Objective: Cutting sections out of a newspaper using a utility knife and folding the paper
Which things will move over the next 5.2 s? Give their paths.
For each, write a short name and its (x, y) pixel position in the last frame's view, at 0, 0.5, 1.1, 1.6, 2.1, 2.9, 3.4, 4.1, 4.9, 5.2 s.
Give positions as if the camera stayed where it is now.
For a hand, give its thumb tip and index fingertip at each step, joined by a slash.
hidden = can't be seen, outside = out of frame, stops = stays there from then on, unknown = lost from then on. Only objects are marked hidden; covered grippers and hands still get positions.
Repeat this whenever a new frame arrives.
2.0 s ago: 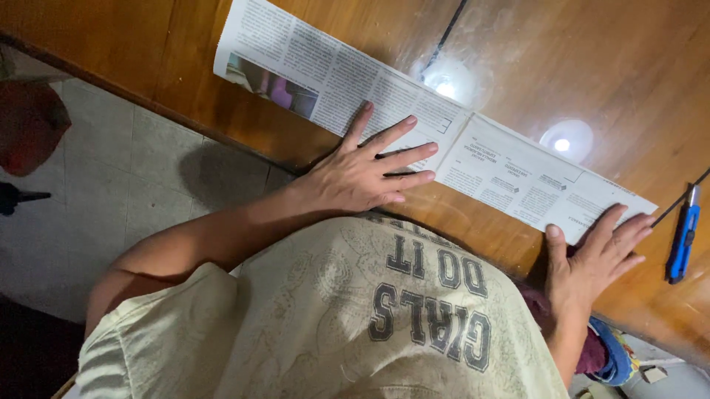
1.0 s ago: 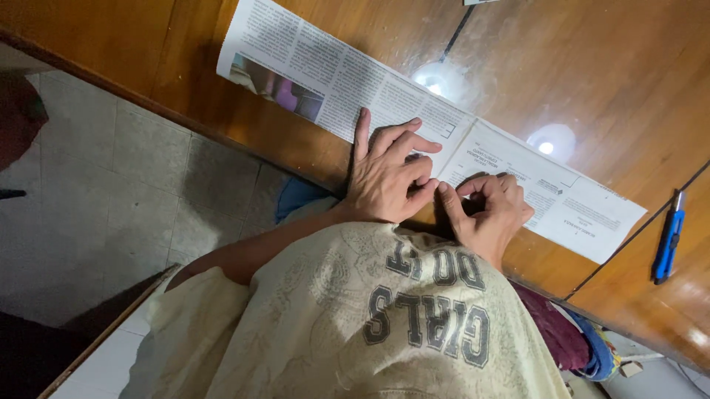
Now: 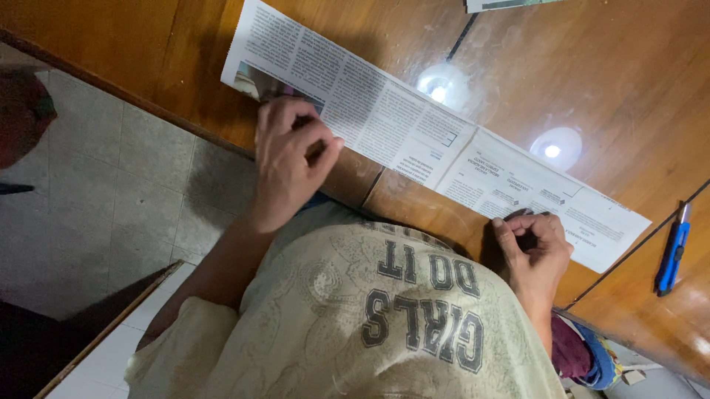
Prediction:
folded newspaper strip with purple photo: (437, 149) (436, 149) (435, 148) (435, 150) (433, 148) (442, 142) (444, 146) (439, 146) (437, 144) (423, 138)
left hand: (339, 135)/(324, 147) (283, 111)/(266, 96) (231, 86)/(208, 68) (217, 79)/(197, 60) (216, 78)/(200, 63) (428, 180)/(428, 170) (399, 162)/(395, 163) (250, 86)/(247, 89) (213, 73)/(209, 71) (225, 53)/(220, 49)
right hand: (495, 221)/(507, 229) (532, 242)/(543, 248) (561, 253)/(569, 261) (579, 262)/(586, 271) (608, 279)/(617, 284) (437, 184)/(450, 187) (453, 196)/(464, 202) (564, 249)/(574, 252) (605, 266)/(615, 270) (657, 253)/(669, 258)

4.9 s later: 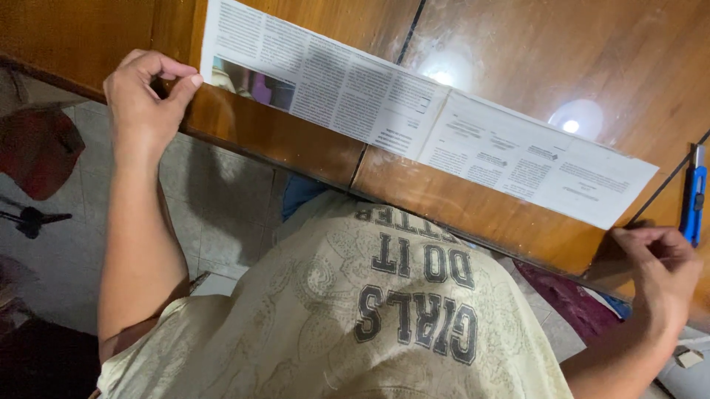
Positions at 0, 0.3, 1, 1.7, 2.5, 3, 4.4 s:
blue utility knife: (693, 199) (693, 199) (694, 211) outside (683, 174) (647, 187) (599, 191)
folded newspaper strip with purple photo: (419, 120) (398, 112) (414, 100) (401, 77) (429, 98) (425, 106) (388, 93)
left hand: (197, 77)/(192, 75) (191, 50)/(189, 49) (554, 171)/(584, 117) (583, 84)/(581, 83) (588, 94)/(576, 92) (555, 92)/(583, 103) (542, 155)/(586, 135)
right hand: (621, 231)/(633, 234) (675, 210)/(690, 214) (695, 212)/outside outside unknown

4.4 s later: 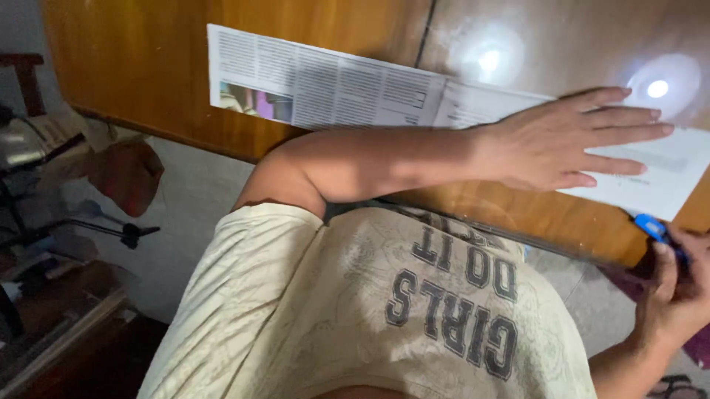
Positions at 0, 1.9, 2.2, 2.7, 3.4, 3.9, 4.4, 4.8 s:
blue utility knife: (661, 233) (599, 210) (574, 202) (580, 196) (540, 197) (551, 192) (512, 183) (488, 187)
folded newspaper strip with purple photo: (430, 107) (522, 153) (501, 143) (548, 134) (540, 141) (536, 150) (532, 157) (571, 141)
left hand: (597, 187)/(654, 171) (507, 151)/(547, 147) (524, 146)/(560, 148) (570, 161)/(602, 155) (518, 164)/(557, 160) unknown
right hand: (665, 240)/(670, 230) (602, 216)/(611, 205) (575, 207)/(588, 198) (586, 205)/(596, 190) (547, 205)/(555, 192) (554, 197)/(561, 187) (516, 187)/(524, 179) (498, 197)/(504, 185)

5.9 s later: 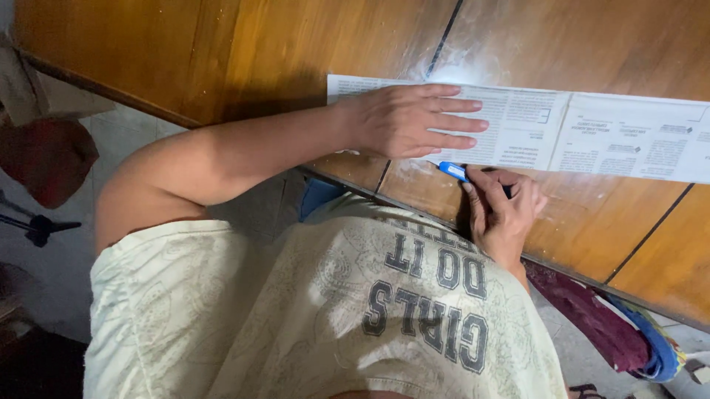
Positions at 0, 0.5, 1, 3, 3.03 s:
blue utility knife: (459, 174) (433, 163) (408, 162) (694, 232) (694, 232)
folded newspaper strip with purple photo: (546, 131) (557, 129) (560, 137) (572, 97) (572, 97)
left hand: (441, 153)/(475, 146) (471, 150)/(492, 138) (472, 139)/(495, 136) unknown
right hand: (468, 183)/(471, 173) (443, 170)/(447, 159) (420, 169)/(423, 155) (623, 153)/(661, 140) (614, 146)/(654, 128)

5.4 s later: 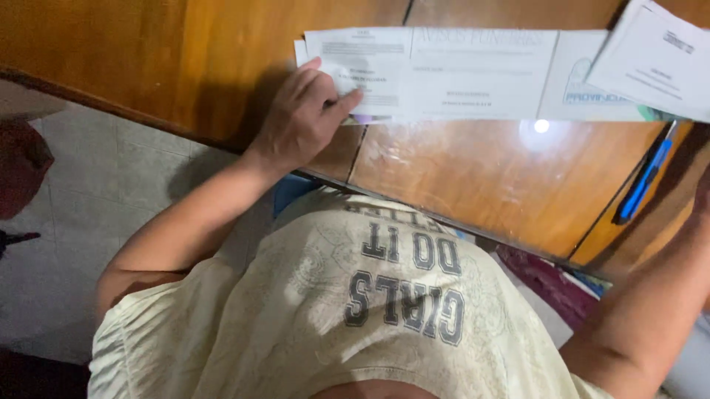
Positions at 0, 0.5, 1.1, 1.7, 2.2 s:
newspaper strip with obituary heading and green advert: (521, 74) (483, 68) (472, 63) (472, 63) hidden
newspaper strip with bold headline and pink banner: hidden hidden (643, 118) (565, 100) (487, 64)
left hand: (352, 98)/(358, 90) (294, 78)/(309, 73) (374, 136)/(363, 90) (411, 126)/(424, 113) (310, 71)/(326, 67)

